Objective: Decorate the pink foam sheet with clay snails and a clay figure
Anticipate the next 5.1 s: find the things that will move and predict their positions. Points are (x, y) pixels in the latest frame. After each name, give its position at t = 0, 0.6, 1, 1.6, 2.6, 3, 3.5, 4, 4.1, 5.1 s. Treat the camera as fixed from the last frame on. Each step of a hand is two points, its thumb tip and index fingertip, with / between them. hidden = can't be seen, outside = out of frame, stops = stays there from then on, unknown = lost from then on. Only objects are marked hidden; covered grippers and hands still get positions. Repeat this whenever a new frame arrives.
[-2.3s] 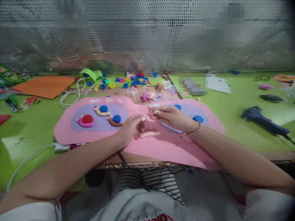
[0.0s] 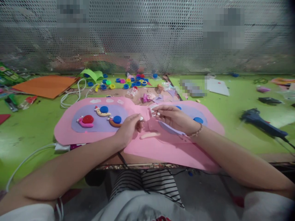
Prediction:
small white clay ball: (159, 114) (162, 114) (156, 116) (156, 114) (159, 115) (155, 114) (158, 119) (155, 119) (156, 120) (155, 123)
right hand: (159, 112)/(155, 111) (159, 108)/(162, 119) (155, 120)/(154, 117) (157, 117)/(155, 114) (157, 119)/(154, 115) (157, 116)/(152, 112) (156, 122)/(156, 119) (156, 121)/(153, 117) (156, 122)/(155, 118) (157, 125)/(154, 119)

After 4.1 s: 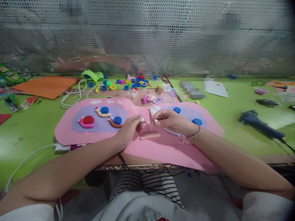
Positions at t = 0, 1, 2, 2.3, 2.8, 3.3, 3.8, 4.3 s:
small white clay ball: (156, 121) (155, 123) (159, 119) (157, 119) (163, 115) (155, 119) hidden hidden
right hand: (156, 123)/(155, 119) (157, 126)/(153, 120) (156, 115)/(155, 118) (158, 122)/(153, 115) (159, 109)/(161, 117) (154, 121)/(154, 119) (153, 124)/(151, 123) (151, 128)/(146, 128)

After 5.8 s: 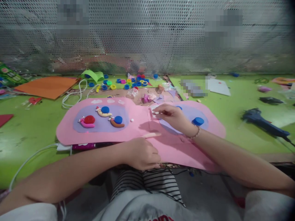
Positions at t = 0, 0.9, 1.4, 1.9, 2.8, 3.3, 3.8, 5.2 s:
small white clay ball: (156, 113) (157, 114) hidden hidden (158, 115) (158, 118) (157, 121) hidden
right hand: (157, 115)/(154, 113) (156, 114)/(154, 114) (156, 114)/(155, 116) (155, 116)/(156, 117) (157, 112)/(154, 117) (156, 116)/(154, 120) (155, 118)/(154, 123) (153, 122)/(152, 121)

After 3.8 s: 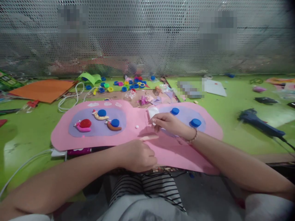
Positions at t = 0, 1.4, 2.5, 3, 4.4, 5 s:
right hand: (151, 121)/(152, 126) (150, 125)/(149, 124) (150, 126)/(149, 126) (151, 125)/(151, 124) (152, 118)/(147, 118) (151, 120)/(156, 129)

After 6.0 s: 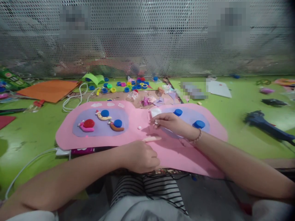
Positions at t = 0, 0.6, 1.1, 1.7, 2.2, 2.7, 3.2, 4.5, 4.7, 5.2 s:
peach clay snail body: (152, 139) (152, 139) (152, 139) (152, 139) (152, 139) (153, 133) (154, 128) (150, 132) (150, 133) (150, 136)
left hand: (156, 165)/(149, 164) (157, 165)/(149, 164) (158, 166)/(149, 165) (157, 165)/(149, 165) (157, 165)/(149, 165) (156, 145)/(161, 138) (157, 131)/(155, 127) (156, 131)/(151, 128) (154, 128)/(151, 128) (152, 125)/(152, 128)
right hand: (154, 122)/(152, 124) (154, 126)/(152, 124) (154, 125)/(152, 123) (155, 124)/(153, 123) (154, 122)/(153, 122) (156, 122)/(152, 118) (157, 117)/(154, 116) (156, 125)/(150, 122) (156, 125)/(150, 122) (155, 126)/(148, 123)

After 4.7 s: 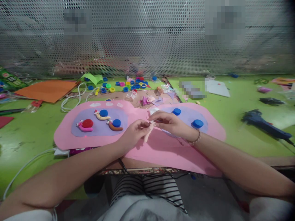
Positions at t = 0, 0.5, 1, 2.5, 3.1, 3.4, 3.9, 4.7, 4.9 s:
peach clay snail body: (148, 133) (148, 135) (148, 136) (141, 127) stops
small white clay ball: (152, 122) hidden hidden (137, 115) (139, 116) (140, 116) (141, 117) (140, 114) (140, 115)
left hand: (153, 127)/(150, 127) (151, 124)/(151, 127) (150, 123)/(151, 126) (142, 118)/(139, 118) (144, 120)/(142, 119) (145, 121)/(143, 120) (146, 121)/(143, 121) (144, 120)/(142, 116) (145, 121)/(144, 116)
right hand: (155, 124)/(149, 122) (154, 126)/(147, 123) (155, 126)/(146, 122) (148, 135)/(141, 133) (156, 125)/(145, 120) (157, 124)/(145, 120) (157, 126)/(145, 121) (156, 128)/(147, 112) (156, 129)/(147, 112)

